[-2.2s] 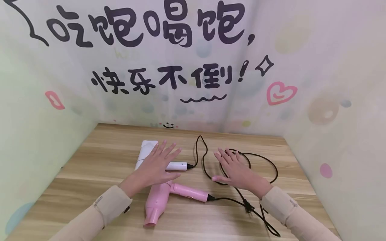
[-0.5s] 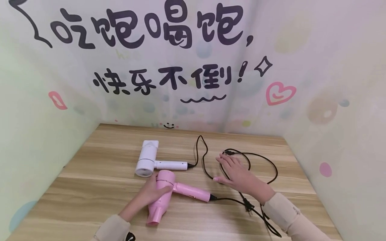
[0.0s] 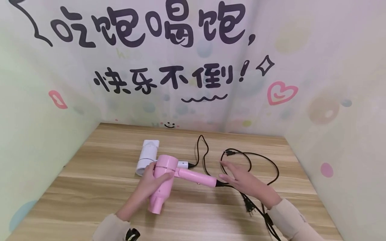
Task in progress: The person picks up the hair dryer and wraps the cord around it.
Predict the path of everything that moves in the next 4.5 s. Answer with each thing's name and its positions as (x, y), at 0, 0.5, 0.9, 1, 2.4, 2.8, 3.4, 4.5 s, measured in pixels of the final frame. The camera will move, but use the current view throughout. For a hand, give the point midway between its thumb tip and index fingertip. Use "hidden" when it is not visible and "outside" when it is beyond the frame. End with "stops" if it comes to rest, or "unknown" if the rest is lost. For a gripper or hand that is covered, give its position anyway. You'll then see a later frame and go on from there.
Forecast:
pink hair dryer with black cord: (168, 174) (168, 166) (170, 167) (170, 167) (177, 168) (176, 167) (179, 171) (171, 176)
left hand: (165, 167) (165, 158) (166, 159) (166, 159) (174, 162) (171, 161) (176, 163) (171, 164)
right hand: (219, 168) (231, 180) (236, 172) (237, 171) (192, 175) (185, 179) (188, 179) unknown

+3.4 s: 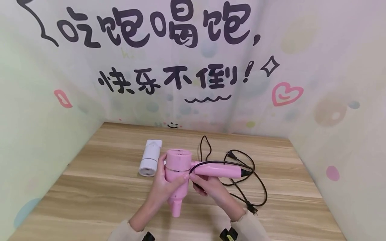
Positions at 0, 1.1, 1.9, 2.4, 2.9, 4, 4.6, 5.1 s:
pink hair dryer with black cord: (183, 171) (174, 177) (183, 186) (182, 185) (179, 179) (176, 170) (180, 174) (181, 180)
left hand: (179, 164) (174, 164) (187, 174) (186, 172) (180, 167) (176, 159) (180, 162) (183, 165)

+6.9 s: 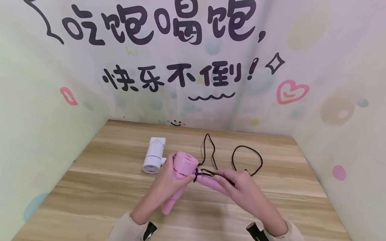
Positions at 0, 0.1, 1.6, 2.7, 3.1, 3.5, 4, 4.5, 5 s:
pink hair dryer with black cord: (185, 175) (185, 174) (176, 160) (186, 176) (187, 183) (188, 181) (185, 170) stops
left hand: (186, 164) (186, 164) (175, 151) (188, 163) (192, 170) (191, 166) (187, 159) stops
right hand: (213, 179) (207, 182) (187, 206) unknown

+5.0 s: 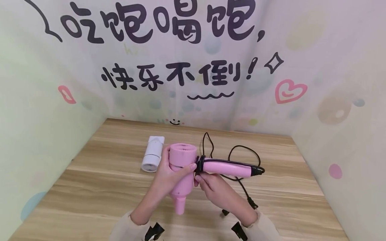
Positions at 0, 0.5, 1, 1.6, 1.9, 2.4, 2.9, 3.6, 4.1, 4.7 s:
pink hair dryer with black cord: (186, 167) (184, 169) (183, 175) (184, 175) (184, 174) (186, 171) (187, 170) (186, 169) (185, 174) (187, 179)
left hand: (186, 155) (185, 157) (186, 161) (187, 162) (187, 161) (187, 160) (187, 157) (185, 156) (187, 161) (192, 168)
right hand: (196, 181) (200, 170) (207, 169) (222, 166) (225, 171) (212, 182) (201, 178) (198, 184) unknown

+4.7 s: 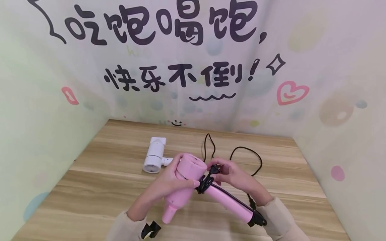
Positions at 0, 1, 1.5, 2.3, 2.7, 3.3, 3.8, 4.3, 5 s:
pink hair dryer with black cord: (189, 180) (190, 182) (194, 182) (231, 159) (265, 152) (280, 157) (282, 155) stops
left hand: (194, 169) (195, 171) (198, 168) (186, 161) (183, 166) (186, 172) (188, 176) (186, 176) (184, 174)
right hand: (208, 173) (210, 181) (210, 183) (242, 167) (272, 161) (285, 165) (286, 165) (290, 161) (281, 154)

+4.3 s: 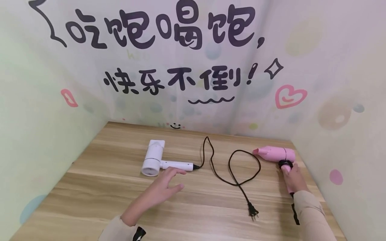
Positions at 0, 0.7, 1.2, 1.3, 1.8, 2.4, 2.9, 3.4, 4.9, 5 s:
white hair dryer with black cord: (157, 160) (157, 160) (157, 160) (157, 160) (157, 160) (158, 159) (161, 158) (163, 158) (175, 162) (174, 162)
left hand: (184, 179) (182, 177) (175, 171) (169, 167) (151, 153) (153, 159) (158, 155) (162, 153) (175, 158) (175, 159)
right hand: (289, 164) (280, 157) (238, 162) (232, 165) (220, 174) (220, 178) (221, 176) (221, 171) (192, 173) (189, 175)

